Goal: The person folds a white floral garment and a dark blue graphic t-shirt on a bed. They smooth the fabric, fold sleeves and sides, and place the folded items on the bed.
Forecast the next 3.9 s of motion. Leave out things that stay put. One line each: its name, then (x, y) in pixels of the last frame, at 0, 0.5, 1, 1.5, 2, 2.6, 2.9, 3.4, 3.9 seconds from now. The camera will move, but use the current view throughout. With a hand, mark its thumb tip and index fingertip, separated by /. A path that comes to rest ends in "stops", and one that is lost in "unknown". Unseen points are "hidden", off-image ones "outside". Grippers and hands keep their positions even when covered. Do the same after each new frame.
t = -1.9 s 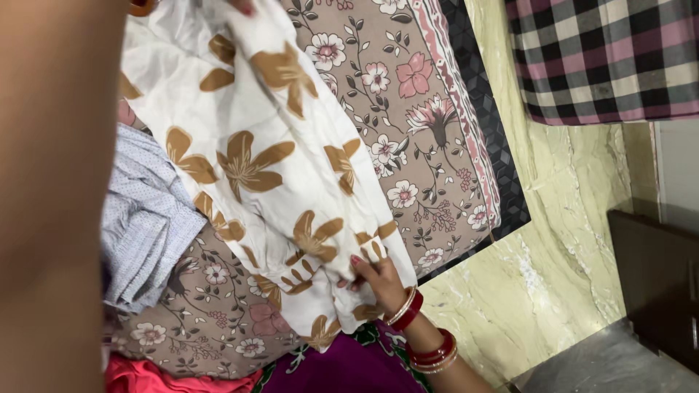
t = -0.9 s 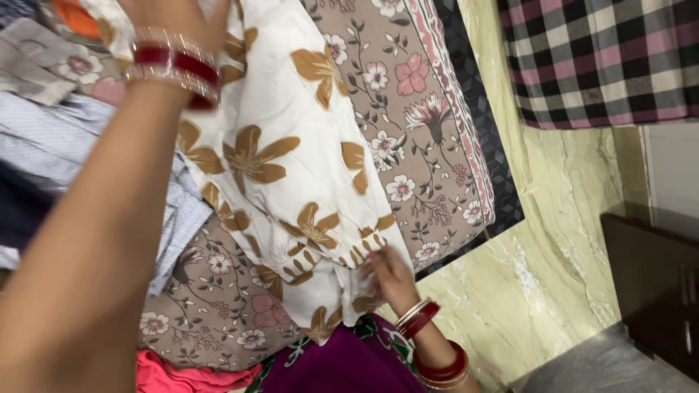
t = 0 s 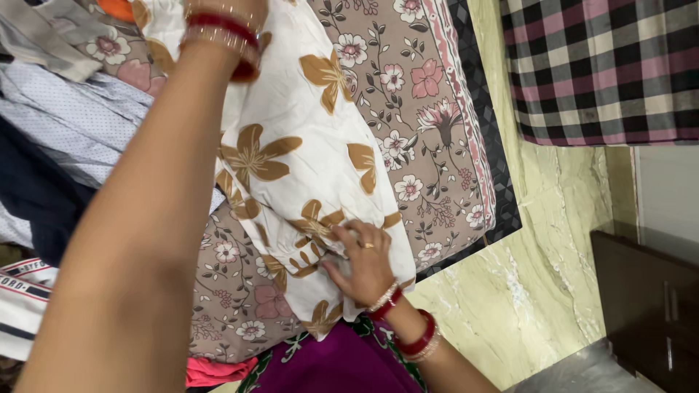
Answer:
white floral garment: (293, 158) (307, 155) (301, 152) (294, 156) (300, 171) (300, 172) (298, 165) stops
right hand: (336, 258)/(344, 226) (339, 262)/(336, 248) (346, 258)/(340, 238) (391, 233)/(395, 227) (396, 239)/(396, 236) (396, 244)/(404, 238) (390, 240)/(397, 235) (388, 240)/(398, 234) (393, 256)/(400, 252)

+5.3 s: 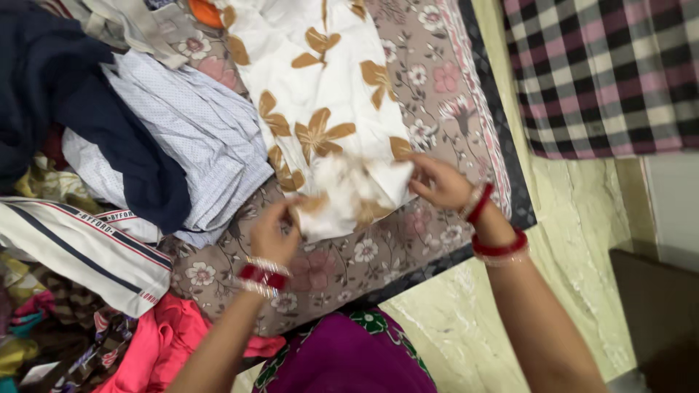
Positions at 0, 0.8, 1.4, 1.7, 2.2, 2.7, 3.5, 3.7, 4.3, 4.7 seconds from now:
white floral garment: (319, 115) (311, 79) outside (341, 74) (343, 97) (346, 99) (343, 88) (342, 87) outside outside
left hand: (297, 219)/(300, 200) (226, 24)/(219, 30) outside (298, 171)/(293, 152) (279, 145)/(279, 142) (274, 59)/(256, 56) (325, 77)/(272, 46) (299, 86)/(259, 68) (320, 26)/(304, 0) outside
right hand: (412, 188)/(398, 157) outside outside (425, 151)/(415, 144) (434, 131)/(431, 128) (409, 57)/(411, 58) (368, 46)/(392, 6) (396, 62)/(422, 32) (423, 27)/(423, 8) outside

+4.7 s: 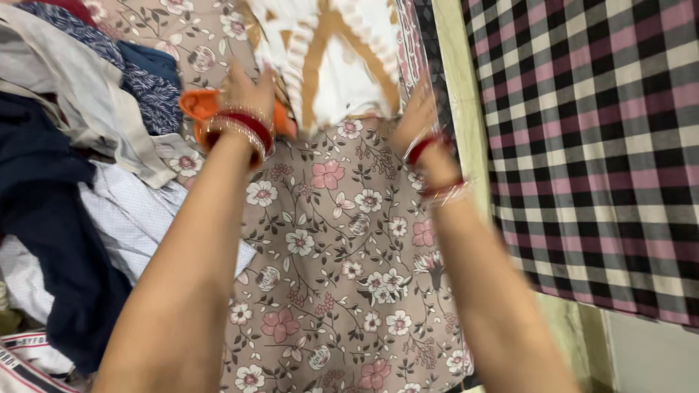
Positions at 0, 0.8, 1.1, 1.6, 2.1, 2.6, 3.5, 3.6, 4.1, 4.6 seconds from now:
white floral garment: (333, 60) (289, 62) stops
dark blue graphic t-shirt: (52, 218) (52, 218) (52, 218) (52, 218) (1, 178) outside hidden hidden outside outside
left hand: (267, 70)/(231, 64) (272, 379)/(279, 335) (149, 362)/(160, 341) (149, 309)/(131, 279) outside outside unknown
right hand: (364, 126)/(425, 74) outside/(350, 354) (319, 370)/(331, 347) outside outside outside unknown

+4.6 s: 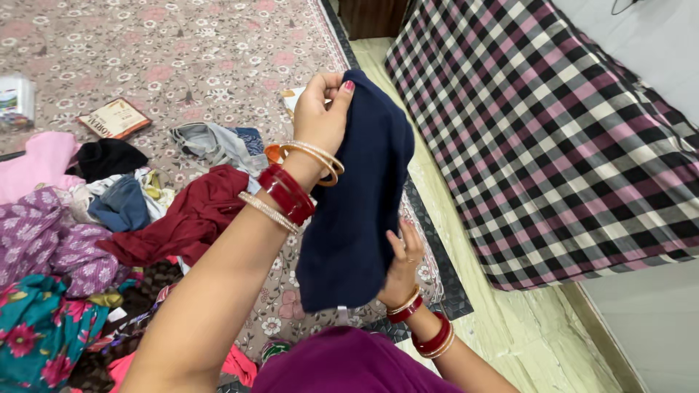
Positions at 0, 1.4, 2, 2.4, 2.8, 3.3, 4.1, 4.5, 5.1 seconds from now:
dark blue graphic t-shirt: (355, 196) (319, 247) (326, 250) (341, 233) (342, 263) (327, 266) (324, 268) (326, 257) (326, 258)
left hand: (347, 87)/(346, 85) (323, 208)/(317, 199) (313, 227)/(318, 213) (279, 279)/(280, 203) (330, 259)/(317, 199) (335, 229)/(330, 211) (318, 241)/(327, 208) (321, 231)/(325, 209) (318, 224)/(320, 200)
right hand: (360, 260)/(387, 229) (338, 223)/(334, 211) (349, 229)/(340, 211) (392, 197)/(379, 181) (348, 224)/(328, 204) (360, 217)/(348, 201) (363, 230)/(345, 206) (369, 228)/(358, 208) (349, 233)/(348, 198)

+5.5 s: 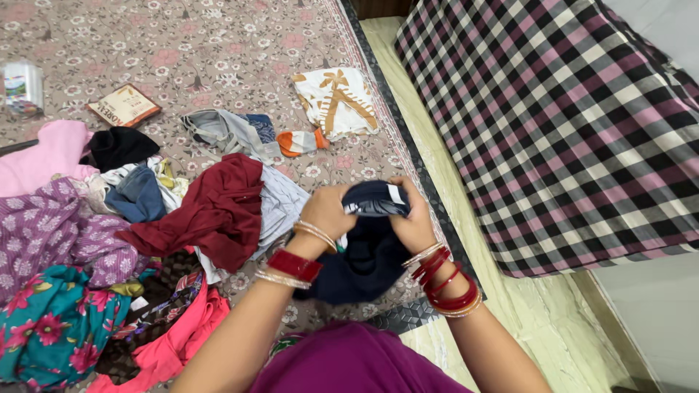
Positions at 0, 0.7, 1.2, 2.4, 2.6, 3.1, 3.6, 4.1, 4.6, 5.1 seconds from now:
dark blue graphic t-shirt: (360, 246) (355, 255) (349, 252) (345, 253) (347, 247) (340, 265) (355, 234) (345, 261) (333, 251) (360, 236)
left hand: (355, 211)/(361, 192) (346, 225)/(345, 206) (351, 222)/(345, 197) (330, 223)/(336, 198) (329, 225)/(338, 205) (326, 223)/(329, 207) (318, 216)/(323, 198) (350, 245)/(353, 224) (307, 231)/(334, 218) (339, 230)/(310, 203)
right hand: (389, 210)/(385, 182) (382, 217)/(368, 203) (379, 223)/(373, 213) (360, 236)/(357, 212) (371, 221)/(369, 200) (369, 273)/(349, 216) (360, 240)/(374, 210) (365, 255)/(336, 209) (362, 240)/(349, 201) (367, 185)/(364, 189)

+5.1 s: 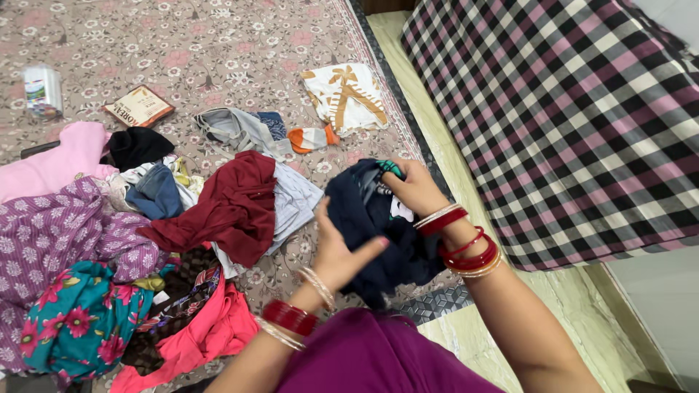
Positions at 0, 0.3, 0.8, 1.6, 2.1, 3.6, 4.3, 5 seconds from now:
dark blue graphic t-shirt: (377, 229) (371, 240) (336, 222) (323, 208) (365, 224) (372, 229) (384, 223) (377, 225)
left hand: (357, 224)/(326, 198) (324, 217)/(329, 201) (321, 209)/(330, 192) (221, 184)/(215, 157) (320, 198)/(314, 185) (388, 196)/(367, 214) (371, 201)/(376, 200) (391, 222)/(381, 211)
right hand: (383, 179)/(379, 183) (391, 183)/(388, 165) (366, 223)/(368, 190) (475, 153)/(475, 146) (403, 163)/(401, 154) (406, 220)/(407, 199) (433, 189)/(423, 184) (418, 195)/(412, 184)

